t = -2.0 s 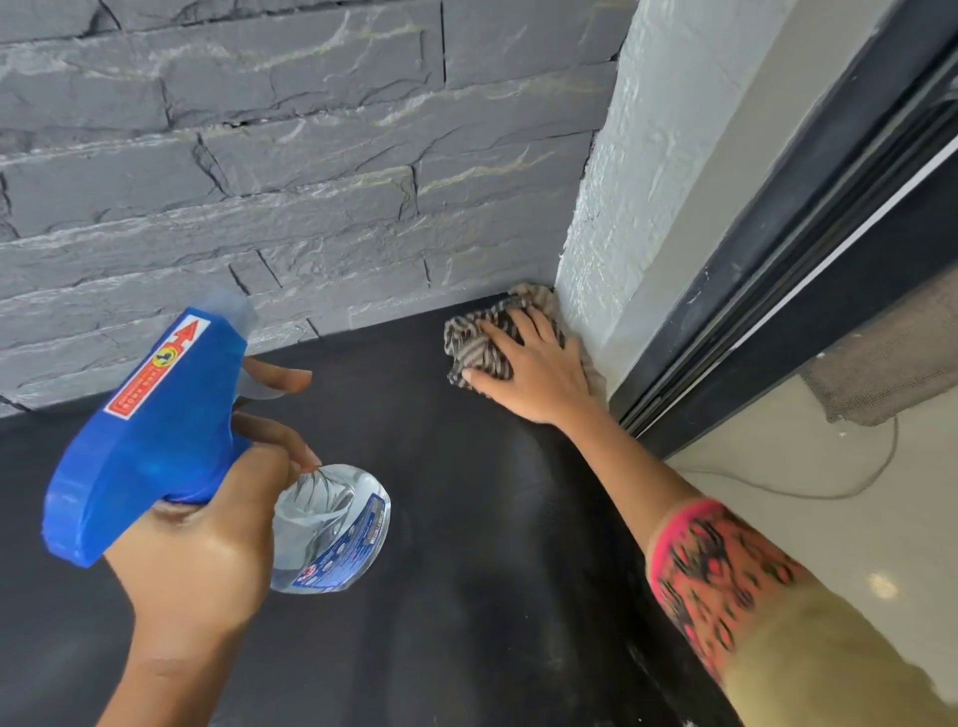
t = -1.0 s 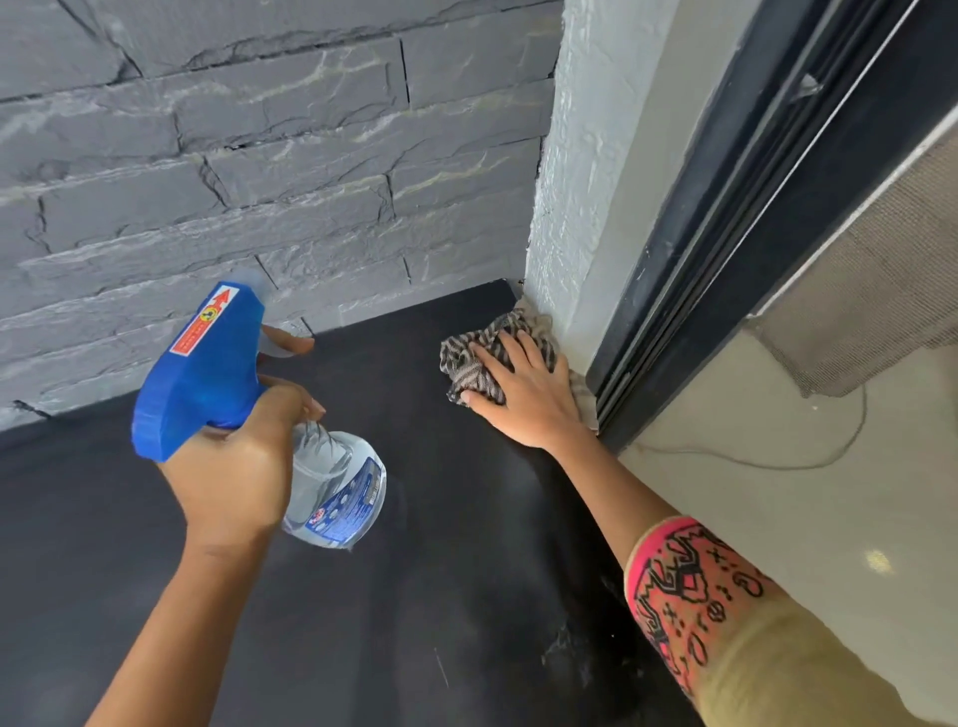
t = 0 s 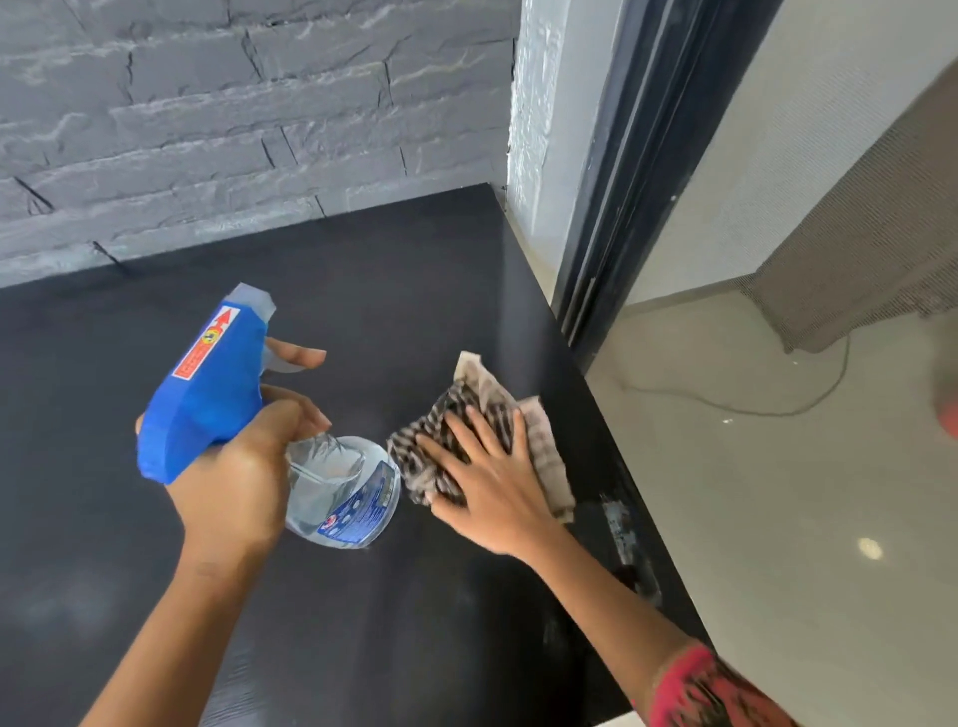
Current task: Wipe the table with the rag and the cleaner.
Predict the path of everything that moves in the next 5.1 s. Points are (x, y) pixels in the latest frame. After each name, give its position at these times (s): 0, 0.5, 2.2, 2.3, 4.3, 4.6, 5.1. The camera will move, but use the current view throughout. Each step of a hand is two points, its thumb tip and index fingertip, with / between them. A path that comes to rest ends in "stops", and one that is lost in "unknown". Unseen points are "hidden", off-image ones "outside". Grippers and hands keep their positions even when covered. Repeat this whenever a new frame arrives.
clear spray bottle with blue trigger head: (262, 420) (307, 545) (312, 559) (310, 558) hidden hidden hidden
checked brown rag: (479, 442) (582, 476) (575, 482) (539, 495) outside hidden outside
left hand: (294, 414)/(321, 401) (347, 507)/(357, 473) (367, 504)/(351, 486) (367, 505)/(355, 484) unknown
right hand: (431, 490)/(426, 432) (544, 526)/(546, 471) (523, 505)/(527, 451) (475, 533)/(477, 475) outside unknown

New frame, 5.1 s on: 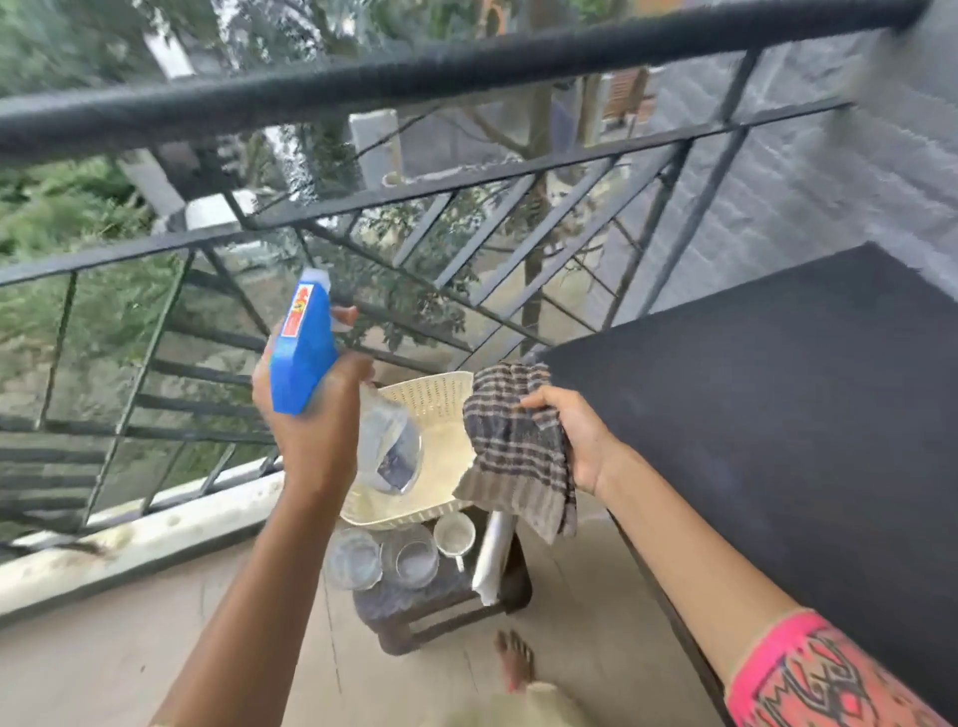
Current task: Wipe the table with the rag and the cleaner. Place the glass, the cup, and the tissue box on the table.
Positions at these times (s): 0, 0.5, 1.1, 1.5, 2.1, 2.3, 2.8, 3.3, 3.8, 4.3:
clear spray bottle with blue trigger head: (337, 390) (352, 404) (356, 421) (358, 429) (365, 442) stops
checked brown rag: (516, 445) (443, 433) (441, 457) stops
clear faceted drinking glass: (353, 559) (353, 559) (353, 559) (353, 559) (353, 559) (353, 560) (340, 569) (283, 392) hidden hidden
clear diamond-patterned drinking glass: (412, 559) (412, 559) (412, 559) (412, 559) (412, 559) (412, 555) (406, 560) (464, 391) hidden hidden
left hand: (364, 360)/(354, 328) (361, 368)/(352, 360) (362, 391)/(354, 385) (373, 409)/(359, 410) (366, 586)/(319, 555) (373, 591)/(324, 535) (370, 585)/(318, 541) (358, 419)/(245, 313) unknown
right hand: (516, 408)/(504, 413) (442, 413)/(434, 420) (442, 438)/(454, 431) (451, 429)/(447, 412) (398, 597)/(436, 538) (393, 595)/(436, 531) (381, 588)/(426, 527) (399, 428)/(504, 328) unknown

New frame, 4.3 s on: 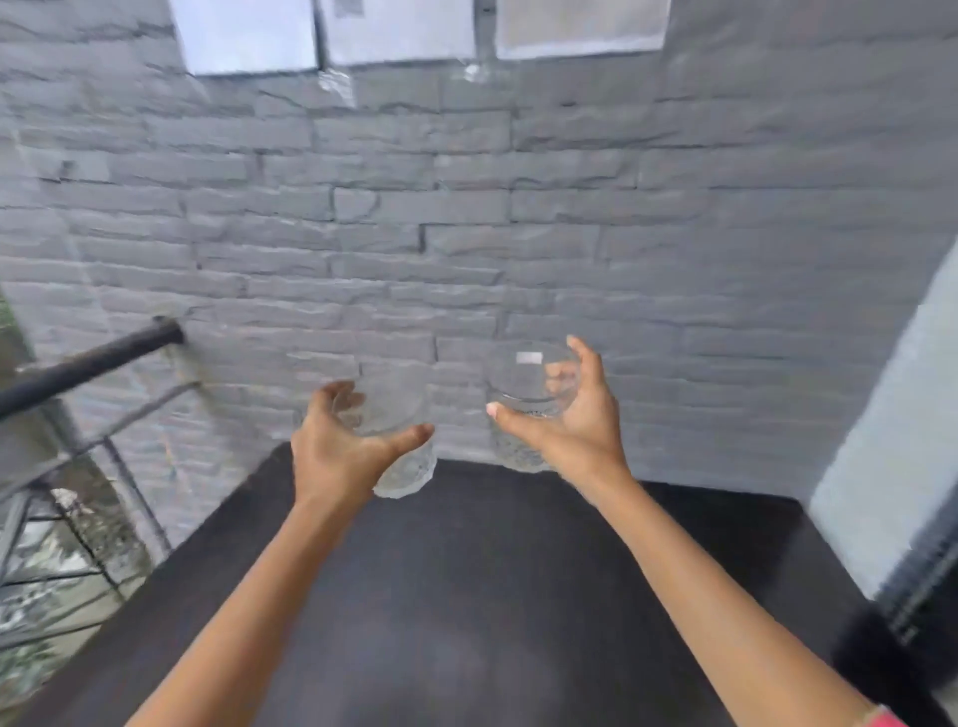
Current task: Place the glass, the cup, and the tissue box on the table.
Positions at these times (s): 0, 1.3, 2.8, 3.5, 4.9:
clear faceted drinking glass: (389, 430) (463, 530) (465, 549) stops
clear diamond-patterned drinking glass: (530, 405) (571, 554) (566, 571) stops
left hand: (441, 426)/(363, 378) (489, 545)/(450, 509) outside outside outside
right hand: (488, 410)/(562, 336) (540, 563)/(587, 527) outside/(290, 655) outside outside

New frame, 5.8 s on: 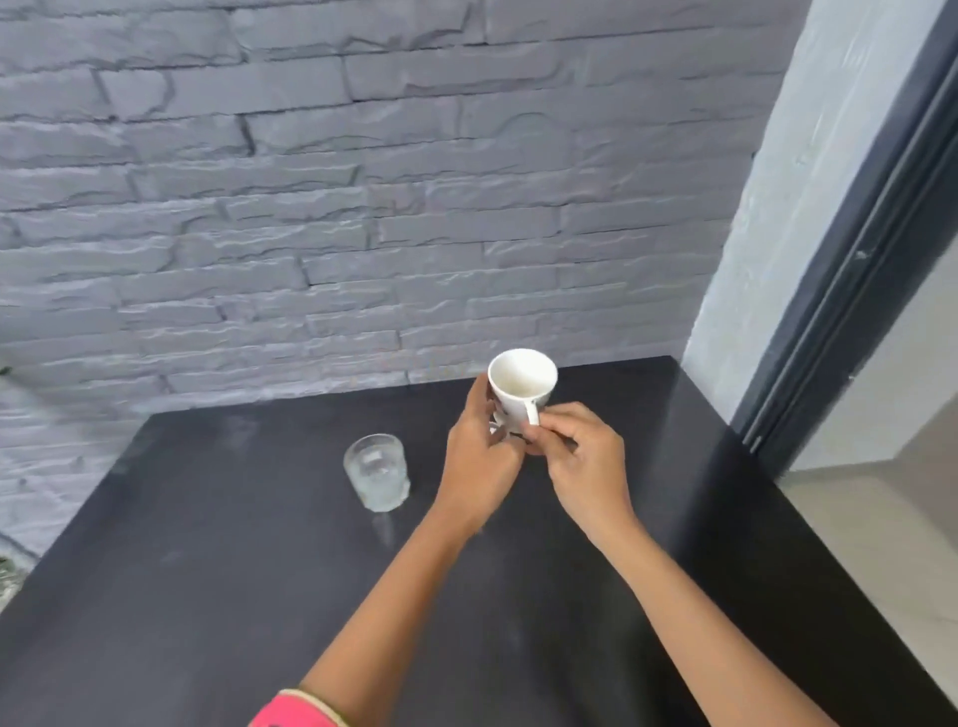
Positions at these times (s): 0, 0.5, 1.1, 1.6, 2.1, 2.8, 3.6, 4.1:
small white cup: (522, 385) (563, 442) (549, 468) (550, 458) stops
left hand: (529, 440)/(524, 373) (577, 480)/(572, 441) (552, 506)/(555, 458) (552, 502)/(522, 454) (488, 578)/(474, 503) outside outside outside
right hand: (530, 431)/(521, 420) (570, 486)/(559, 479) (559, 507)/(551, 493) (553, 496)/(554, 482) (496, 528)/(493, 522) outside outside outside

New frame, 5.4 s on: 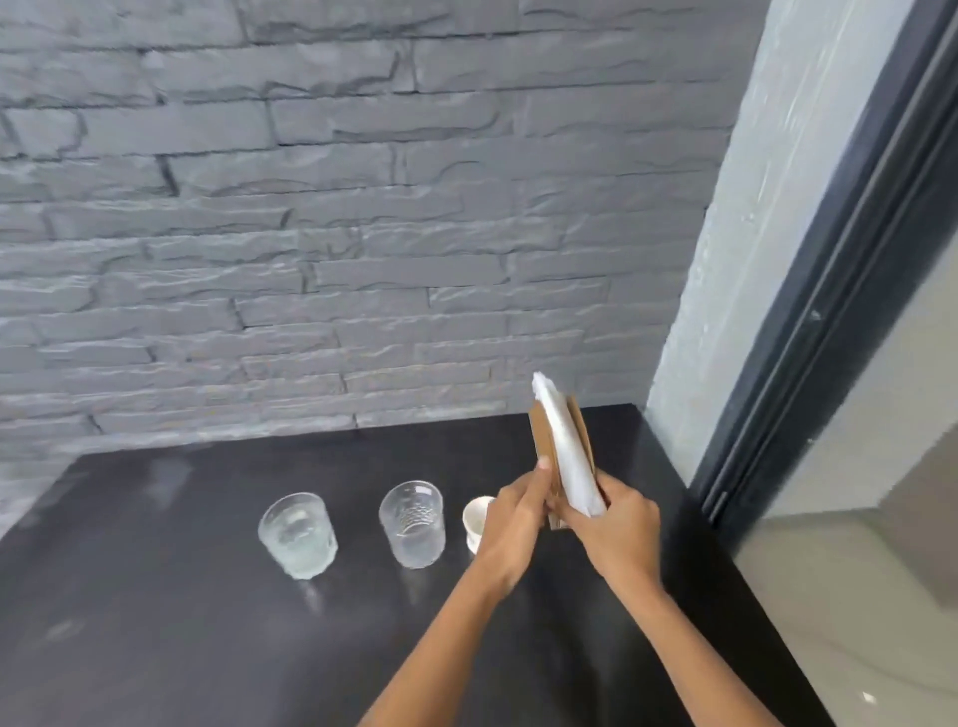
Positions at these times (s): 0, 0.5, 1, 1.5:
wooden tissue holder with white tissues: (564, 447) (569, 473) (566, 475) (564, 485)
left hand: (554, 458)/(577, 499) (564, 481)/(579, 496) (566, 482)/(569, 486) (521, 489)/(497, 457)
right hand: (547, 491)/(571, 471) (558, 514)/(581, 494) (553, 509)/(586, 490) (587, 478)/(639, 460)

